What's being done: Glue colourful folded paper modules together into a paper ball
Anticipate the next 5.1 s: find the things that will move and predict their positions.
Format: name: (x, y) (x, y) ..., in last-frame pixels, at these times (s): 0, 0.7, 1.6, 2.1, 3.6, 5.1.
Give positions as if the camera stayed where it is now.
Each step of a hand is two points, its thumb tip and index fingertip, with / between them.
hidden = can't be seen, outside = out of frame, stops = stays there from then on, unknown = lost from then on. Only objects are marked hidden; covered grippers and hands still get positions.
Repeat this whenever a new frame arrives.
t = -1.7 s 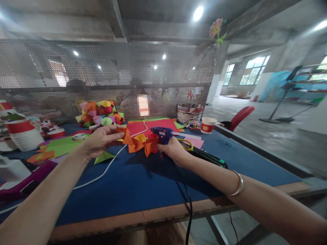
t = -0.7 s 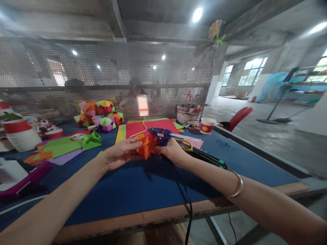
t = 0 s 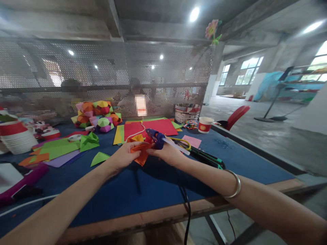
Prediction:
orange folded paper module: (142, 152) (139, 148) (141, 151) (142, 151) (142, 152) (134, 147)
red, yellow and orange paper module cluster: (143, 142) (146, 141) (145, 143) (145, 141) (145, 142) (144, 149)
left hand: (148, 155)/(152, 149) (147, 150)/(144, 144) (143, 152)/(145, 139) (147, 152)/(147, 148) (142, 151)/(144, 156) (139, 144)/(135, 144)

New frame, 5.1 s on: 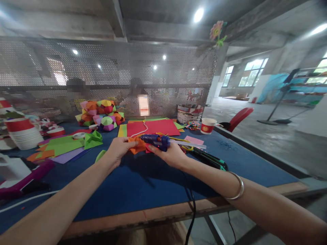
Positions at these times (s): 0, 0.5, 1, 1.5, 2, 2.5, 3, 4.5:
blue hot glue gun: (157, 142) (157, 143) (157, 142) (158, 142) (162, 135) (159, 138) (157, 140) (158, 140)
orange folded paper module: (137, 146) (138, 147) (137, 146) (137, 145) (146, 158) stops
left hand: (143, 143)/(138, 143) (145, 144)/(139, 144) (143, 143)/(139, 143) (141, 142)/(137, 141) (153, 155)/(150, 153) (151, 157)/(151, 155) (152, 159)/(151, 157) (150, 156)/(149, 154)
right hand: (147, 146)/(147, 146) (147, 147)/(145, 145) (147, 147)/(144, 142) (148, 146)/(146, 143) (148, 143)/(155, 144) (145, 152)/(153, 149) stops

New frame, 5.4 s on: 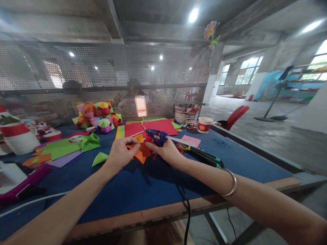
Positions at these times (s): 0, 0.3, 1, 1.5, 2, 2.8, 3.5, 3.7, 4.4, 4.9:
blue hot glue gun: (157, 137) (157, 138) (160, 135) (158, 137) (156, 139) (155, 142) (155, 143) (154, 143) (162, 132) (157, 137)
orange folded paper module: (141, 152) (141, 146) (146, 148) (146, 151) (138, 146) (135, 146) (135, 146) (135, 146) (139, 148) (143, 157)
red, yellow and orange paper module cluster: (145, 144) (147, 143) (150, 141) (147, 139) (148, 145) (145, 148) (145, 149) (145, 149) (149, 143) (145, 143)
left hand: (140, 145)/(140, 147) (137, 140)/(137, 144) (142, 144)/(141, 142) (150, 151)/(148, 149) (143, 141)/(139, 144) (140, 140)/(136, 145) (139, 140)/(136, 143) (139, 140)/(135, 142) (143, 144)/(140, 146) (148, 153)/(145, 155)
right hand: (142, 144)/(145, 139) (139, 152)/(144, 146) (149, 149)/(149, 138) (151, 149)/(155, 142) unknown

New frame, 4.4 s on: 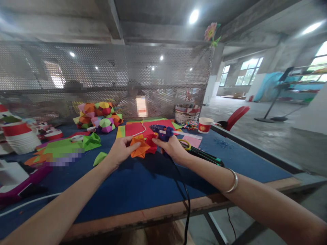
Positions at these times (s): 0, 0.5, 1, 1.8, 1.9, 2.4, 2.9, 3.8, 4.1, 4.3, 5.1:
blue hot glue gun: (162, 132) (158, 137) (155, 140) (155, 141) (155, 141) (154, 142) (159, 137) (155, 139) (157, 137) (159, 135) (155, 140)
orange folded paper module: (139, 148) (143, 157) (144, 158) (144, 158) (144, 158) (144, 158) (140, 148) (144, 153) (144, 149) (145, 152) (136, 145)
left hand: (144, 144)/(140, 146) (148, 153)/(146, 154) (149, 155)/(147, 157) (146, 155)/(147, 156) (146, 155)/(146, 156) (149, 155)/(147, 156) (141, 142)/(140, 145) (143, 149)/(146, 149) (143, 144)/(144, 144) (144, 147)/(145, 146) (139, 140)/(136, 142)
right hand: (150, 139)/(153, 140) (144, 149)/(151, 147) (148, 150)/(151, 151) (147, 149)/(149, 146) (146, 148)/(149, 146) (149, 151)/(149, 148) (140, 146)/(145, 145) (148, 151)/(151, 146) unknown

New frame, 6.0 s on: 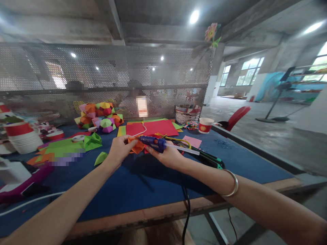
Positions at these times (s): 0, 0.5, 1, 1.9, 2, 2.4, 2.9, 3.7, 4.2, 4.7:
blue hot glue gun: (155, 143) (155, 143) (155, 143) (159, 137) (163, 134) (159, 137) (157, 139) (154, 143) stops
orange folded paper module: (136, 146) (136, 146) (136, 146) (137, 145) (141, 151) (145, 157) stops
red, yellow and orange paper module cluster: (146, 149) (146, 149) (146, 149) (148, 145) (150, 142) (147, 142) stops
left hand: (139, 141)/(137, 142) (138, 140)/(137, 141) (138, 141)/(137, 142) (138, 140)/(137, 141) (145, 145)/(143, 146) (148, 150)/(148, 151) (147, 152)/(148, 153) (147, 156)/(149, 156) (143, 152)/(147, 152) (146, 153)/(148, 154)
right hand: (146, 148)/(147, 150) (146, 148)/(147, 151) (146, 148)/(148, 151) (149, 141)/(148, 138) (148, 140)/(153, 142) (145, 148)/(153, 146) (145, 148)/(152, 148) (149, 152)/(148, 148) (150, 151)/(151, 150) (151, 152)/(152, 149)

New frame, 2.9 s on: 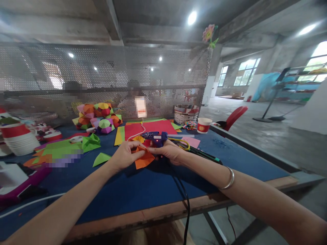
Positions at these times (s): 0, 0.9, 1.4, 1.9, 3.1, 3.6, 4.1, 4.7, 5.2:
blue hot glue gun: (156, 139) (152, 143) (155, 141) (154, 141) (164, 130) (163, 131) stops
orange folded paper module: (143, 158) (144, 160) (144, 157) (145, 159) (136, 148) stops
green folded paper module: (101, 159) (101, 159) (101, 159) (101, 159) (101, 159) (101, 159) (101, 159) (108, 144) (95, 145)
left hand: (146, 152)/(147, 153) (146, 157)/(148, 157) (142, 153)/(146, 153) (145, 154)/(147, 155) (134, 142)/(135, 141) (129, 138)/(128, 139) unknown
right hand: (144, 148)/(151, 148) (148, 153)/(146, 148) (149, 151)/(150, 150) (150, 152)/(151, 149) (154, 134)/(156, 140) (153, 136)/(153, 136) (152, 137)/(153, 139) stops

